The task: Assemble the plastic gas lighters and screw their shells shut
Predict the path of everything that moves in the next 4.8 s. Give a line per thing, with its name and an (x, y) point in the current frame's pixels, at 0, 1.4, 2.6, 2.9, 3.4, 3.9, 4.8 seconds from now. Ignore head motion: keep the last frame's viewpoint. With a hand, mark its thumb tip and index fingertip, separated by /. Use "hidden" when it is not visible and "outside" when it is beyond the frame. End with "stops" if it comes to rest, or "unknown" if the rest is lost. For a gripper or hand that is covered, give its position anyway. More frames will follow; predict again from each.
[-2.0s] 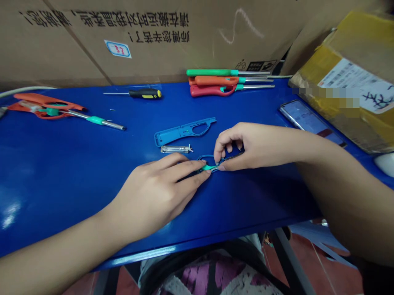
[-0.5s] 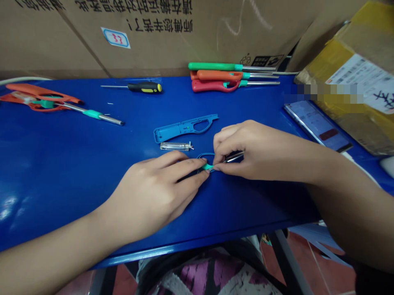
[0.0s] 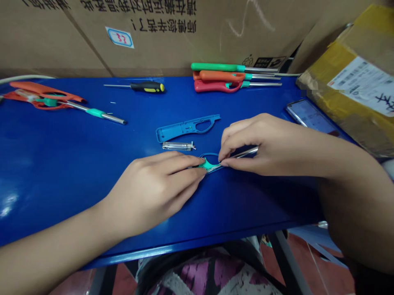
blue lighter body with green trigger and metal nozzle: (211, 166) (207, 166) (216, 163) (217, 158) (216, 156) stops
clear gas tank: (179, 146) (179, 146) (174, 149) (174, 144) (174, 133) (175, 130) (181, 155)
left hand: (197, 182)/(207, 174) (199, 178)/(205, 175) (180, 153)/(182, 150) (177, 148)/(177, 142) (176, 141)/(184, 135) (171, 139)/(182, 126) (185, 159)/(191, 154)
right hand: (230, 160)/(224, 168) (219, 165)/(226, 172) (210, 171)/(209, 173) (207, 165)/(206, 168) (206, 161)/(204, 165) (207, 161)/(205, 164) (207, 158)/(205, 162)

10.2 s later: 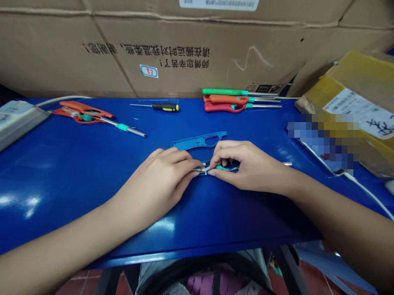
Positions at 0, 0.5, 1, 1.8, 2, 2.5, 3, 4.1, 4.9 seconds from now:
clear gas tank: (196, 170) (197, 171) (197, 170) (199, 170) (198, 170) (196, 171) (200, 172) (205, 175) (206, 176)
left hand: (197, 172)/(203, 168) (199, 175)/(205, 171) (198, 175)/(205, 170) (201, 175)/(208, 171) (201, 174)/(207, 169) (203, 177)/(207, 168) (200, 181)/(204, 165) (205, 176)/(210, 168) (205, 175)/(209, 175)
right hand: (212, 169)/(212, 171) (212, 169)/(210, 172) (218, 171)/(215, 175) (216, 168)/(214, 174) (210, 172)/(213, 176) (208, 171)/(213, 172) (211, 172)/(220, 175) (217, 171)/(220, 171) (218, 166)/(221, 167)

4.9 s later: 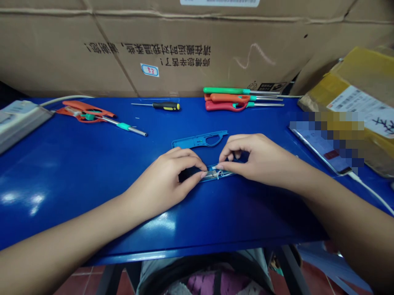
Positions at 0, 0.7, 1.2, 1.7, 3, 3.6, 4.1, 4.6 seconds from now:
blue lighter body with green trigger and metal nozzle: (228, 170) (225, 167) (222, 166) (219, 165) (210, 169) (207, 169) stops
left hand: (205, 174)/(209, 174) (205, 173)/(210, 172) (202, 172)/(211, 169) (199, 173)/(201, 174) (203, 172)/(204, 170) stops
right hand: (218, 165)/(221, 166) (214, 173)/(215, 162) (214, 164)/(213, 155) (223, 170)/(222, 156) (215, 175)/(210, 163) (213, 171)/(209, 162) (216, 169)/(208, 161) (212, 168)/(208, 163)

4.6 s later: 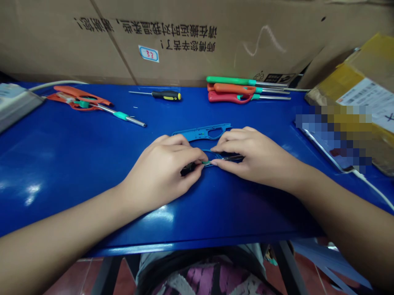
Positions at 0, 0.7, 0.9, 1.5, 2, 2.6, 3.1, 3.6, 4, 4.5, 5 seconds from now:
left hand: (200, 164)/(206, 164) (202, 164)/(205, 164) (201, 164)/(204, 165) (201, 163)/(204, 166) (202, 164)/(205, 166) (200, 165)/(204, 167) (202, 169)/(206, 171) (202, 178)/(202, 176) (201, 179)/(200, 176) (202, 176)/(202, 175) (202, 174)/(203, 176)
right hand: (214, 162)/(210, 156) (214, 160)/(212, 158) (215, 161)/(211, 158) (212, 165)/(210, 159) (213, 161)/(208, 156) (215, 163)/(210, 157) (217, 162)/(210, 157) (218, 161)/(212, 156) (216, 163)/(204, 153) (211, 161)/(201, 155) (214, 158)/(204, 158)

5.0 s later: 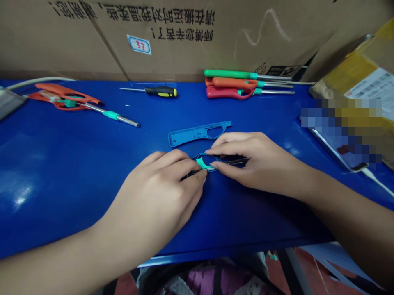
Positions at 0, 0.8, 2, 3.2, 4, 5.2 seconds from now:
left hand: (203, 182)/(203, 183) (204, 182)/(203, 183) (202, 175)/(199, 177) (203, 174)/(202, 175) (202, 172)/(203, 173) (203, 171)/(200, 173)
right hand: (216, 163)/(204, 162) (220, 165)/(206, 165) (215, 169)/(207, 164) (214, 165)/(208, 164) (214, 163)/(210, 170) (212, 163)/(211, 169)

